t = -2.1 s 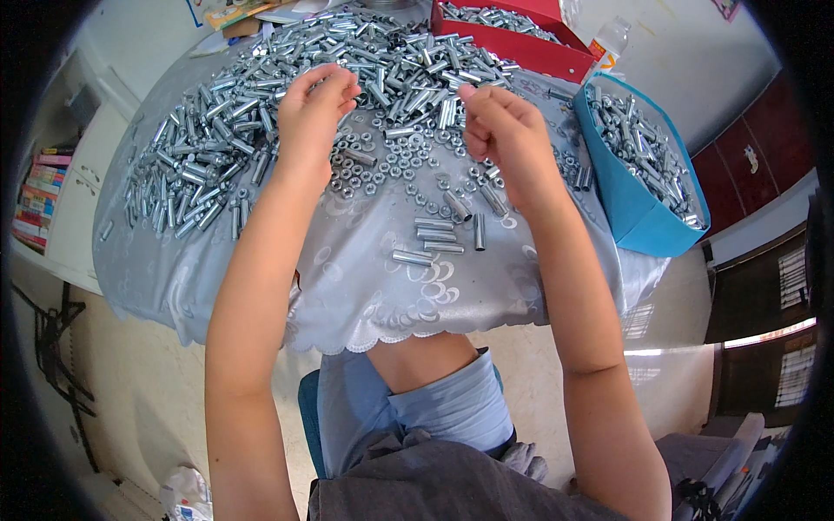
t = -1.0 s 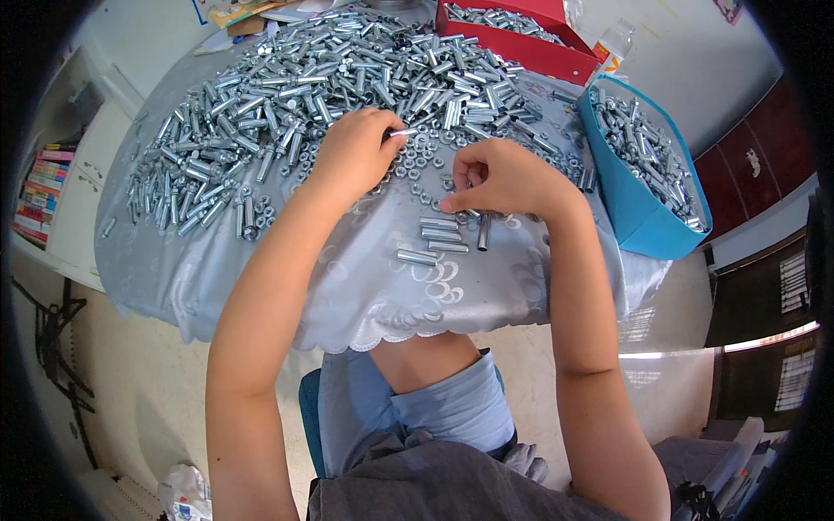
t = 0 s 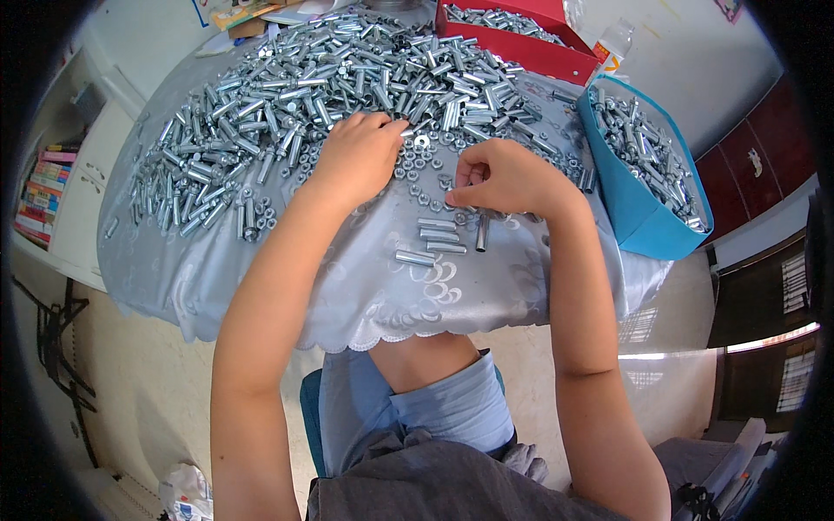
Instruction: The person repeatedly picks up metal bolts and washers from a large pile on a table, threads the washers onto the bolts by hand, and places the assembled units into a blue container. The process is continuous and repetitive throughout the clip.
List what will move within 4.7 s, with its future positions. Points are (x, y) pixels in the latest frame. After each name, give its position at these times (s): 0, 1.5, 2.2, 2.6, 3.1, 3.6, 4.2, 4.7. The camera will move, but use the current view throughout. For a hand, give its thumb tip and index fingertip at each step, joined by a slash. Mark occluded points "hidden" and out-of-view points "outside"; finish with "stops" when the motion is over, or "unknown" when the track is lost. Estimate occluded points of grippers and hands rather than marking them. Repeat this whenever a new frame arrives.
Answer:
silver metal sleeve tube: hidden hidden (435, 148) (434, 140) (439, 133) (444, 124) (422, 107) (428, 114)
silver threaded bolt: hidden hidden hidden hidden hidden hidden (406, 86) (417, 102)
left hand: (397, 140)/(401, 125) (396, 135)/(383, 127) (397, 131)/(381, 129) (384, 124)/(372, 125) (385, 124)/(375, 124) (381, 75)/(375, 72) (407, 78)/(403, 66) (415, 89)/(419, 88)
right hand: (456, 203)/(473, 194) (442, 151)/(452, 136) (444, 141)/(453, 132) (444, 132)/(442, 130) (446, 126)/(429, 117) (453, 115)/(446, 106) (443, 140)/(442, 105) (447, 134)/(449, 107)

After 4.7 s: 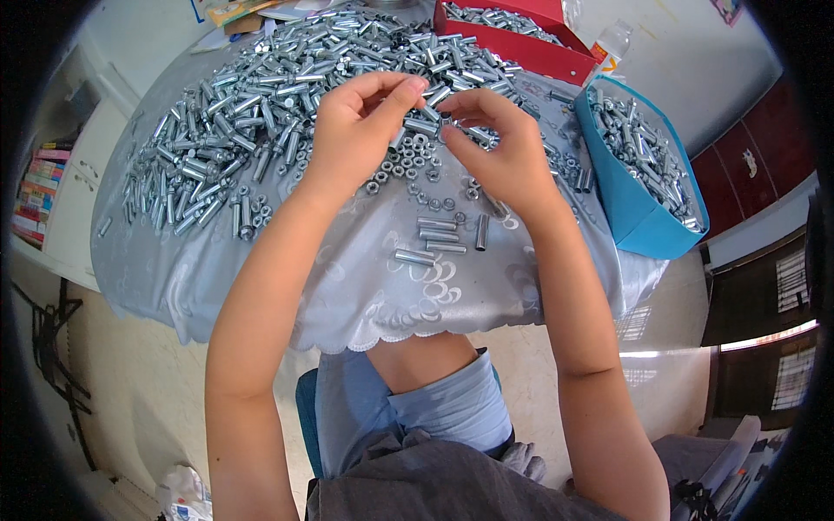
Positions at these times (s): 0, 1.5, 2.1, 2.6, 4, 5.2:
silver metal sleeve tube: (429, 112) (435, 137) (450, 131) (415, 132) (386, 116) (393, 125)
silver threaded bolt: (418, 100) (405, 140) (421, 133) (433, 128) (401, 108) (415, 120)
left hand: (417, 87)/(419, 86) (408, 80)/(442, 115) (441, 122)/(452, 113) (424, 114)/(437, 101) (401, 96)/(398, 104) (411, 103)/(406, 115)
right hand: (448, 133)/(450, 106) (431, 150)/(429, 112) (425, 152)/(429, 106) (443, 136)/(439, 111) (443, 148)/(422, 138) (440, 123)/(441, 118)

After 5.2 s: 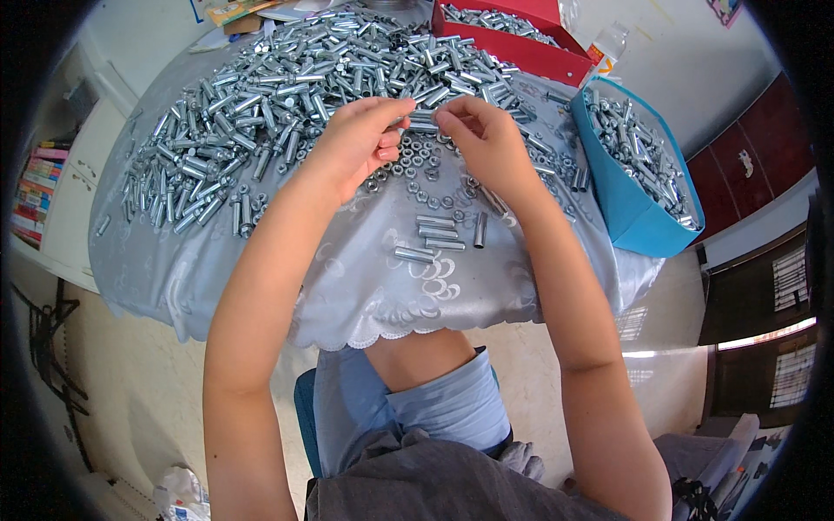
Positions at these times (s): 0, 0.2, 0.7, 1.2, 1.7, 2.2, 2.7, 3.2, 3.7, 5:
silver metal sleeve tube: (392, 124) (403, 126) (408, 127) (396, 121) (384, 116) (390, 120) (396, 127) (409, 132) (404, 137) (389, 111)
silver threaded bolt: (414, 119) (417, 121) (412, 114) (406, 107) (401, 101) (406, 110) (411, 121) (421, 127) (420, 132) (400, 101)
left hand: (410, 102)/(406, 114) (418, 106)/(413, 120) (430, 96)/(422, 120) (431, 93)/(430, 127) (400, 87)/(404, 112) (405, 99)/(413, 117) (413, 107)/(416, 126) (421, 115)/(421, 138) (418, 115)/(421, 146) (403, 86)/(400, 111)
right hand: (438, 122)/(439, 117) (430, 118)/(426, 116) (433, 117)/(430, 118) (437, 118)/(437, 107) (450, 142)/(443, 129) (450, 153)/(447, 142) (447, 141)/(451, 131) (438, 118)/(438, 109) (436, 124)/(434, 124) (426, 204)/(432, 186)

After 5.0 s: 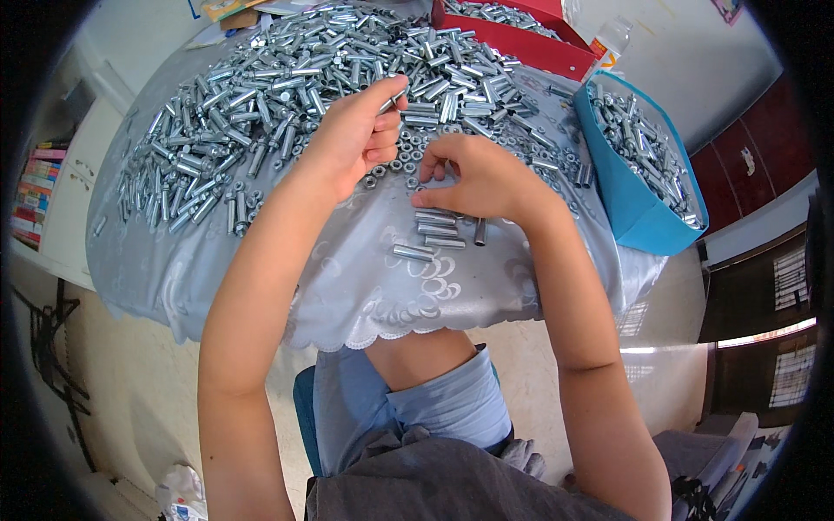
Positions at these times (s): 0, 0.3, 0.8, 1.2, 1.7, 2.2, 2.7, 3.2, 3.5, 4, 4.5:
silver metal sleeve tube: (387, 106) (392, 108) (406, 120) (405, 122) (403, 123) (404, 124) (403, 120) hidden hidden hidden hidden
silver threaded bolt: (399, 95) (404, 99) (420, 114) (417, 117) (415, 118) (412, 120) (412, 119) (410, 124) stops
silver hex nut: (417, 194) (419, 161) (430, 109) (425, 114) (423, 114) (417, 119) (419, 118) (418, 124) stops
left hand: (402, 80)/(399, 105) (407, 83)/(404, 110) (425, 93)/(421, 122) (417, 95)/(411, 120) (414, 99)/(409, 126) (415, 94)/(412, 116) (413, 93)/(415, 108) (409, 100)/(421, 109) (413, 102)/(420, 115) stops
right hand: (426, 201)/(432, 182) (425, 171)/(431, 153) (438, 112)/(435, 103) (434, 124)/(430, 107) (433, 121)/(428, 110) (426, 121)/(429, 123) (423, 133)/(435, 138) (425, 141)/(429, 116) (426, 137)/(433, 122) stops

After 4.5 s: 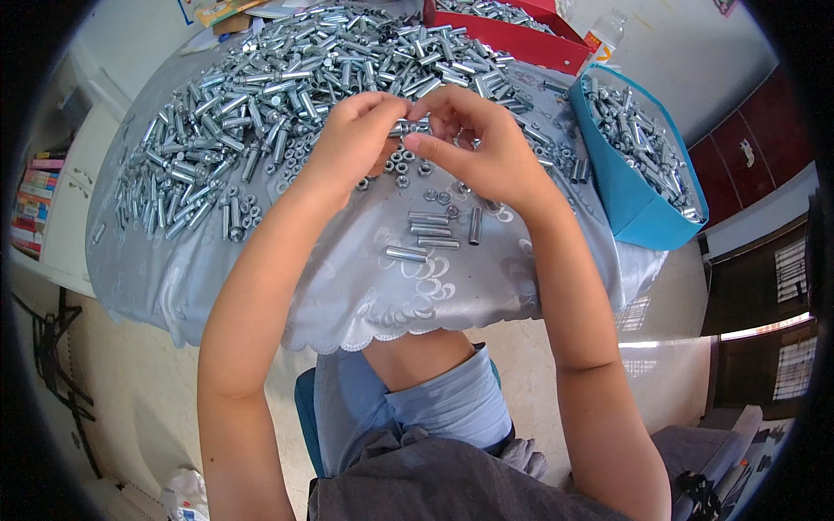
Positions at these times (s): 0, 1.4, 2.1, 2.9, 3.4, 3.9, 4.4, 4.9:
silver metal sleeve tube: hidden (400, 134) (400, 134) (405, 131) (404, 132) (404, 133) (409, 120) (444, 173)
silver threaded bolt: (399, 128) (411, 135) hidden hidden hidden hidden (418, 117) (449, 184)
left hand: (401, 101)/(408, 117) (409, 102)/(414, 117) (402, 85)/(418, 111) (405, 92)/(416, 125) (404, 95)/(407, 103) (401, 87)/(417, 108) (411, 85)/(420, 101) (441, 147)/(432, 157)
right hand: (413, 138)/(423, 121) (407, 147)/(414, 137) (411, 130)/(417, 168) (417, 130)/(423, 133) (419, 111)/(442, 163) (417, 133)/(423, 147) (432, 96)/(422, 141) (497, 60)/(491, 78)

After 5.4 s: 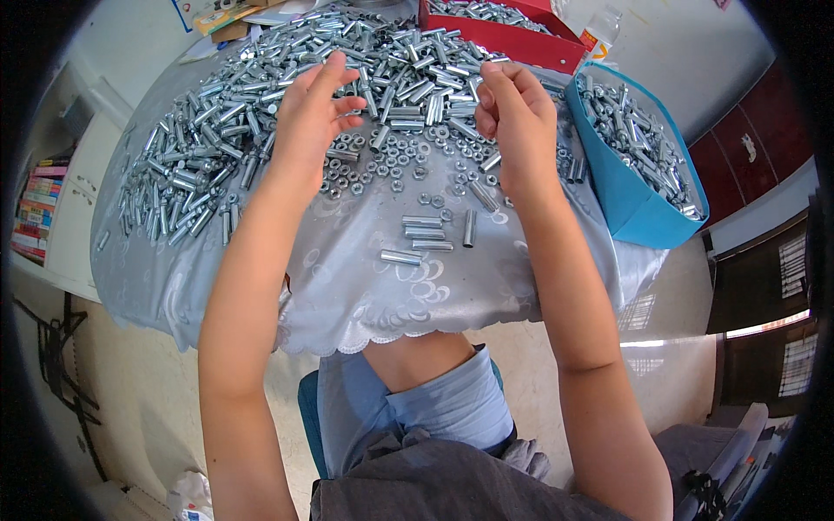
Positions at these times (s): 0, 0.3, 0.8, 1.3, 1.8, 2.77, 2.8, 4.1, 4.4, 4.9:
silver sleeved anchor bolt: (380, 137) (380, 137) (378, 135) (387, 126) (396, 116) (441, 119) (440, 119) (405, 127) (371, 128) (375, 135)
left hand: (344, 58)/(343, 69) (351, 75)/(336, 67) (381, 147)/(373, 128) (373, 111)/(365, 116) (395, 124)/(383, 119) (435, 144)/(422, 125) (436, 144)/(423, 124) (405, 110)/(402, 132) (362, 97)/(373, 134) (369, 104)/(379, 130)
right hand: (489, 64)/(487, 77) (441, 96)/(444, 103) (436, 110)/(444, 112) (440, 109)/(448, 110) (423, 146)/(418, 114) (452, 95)/(453, 115) (448, 98)/(452, 119) (419, 128)/(418, 152) (423, 145)/(425, 149) (428, 142)/(429, 136)

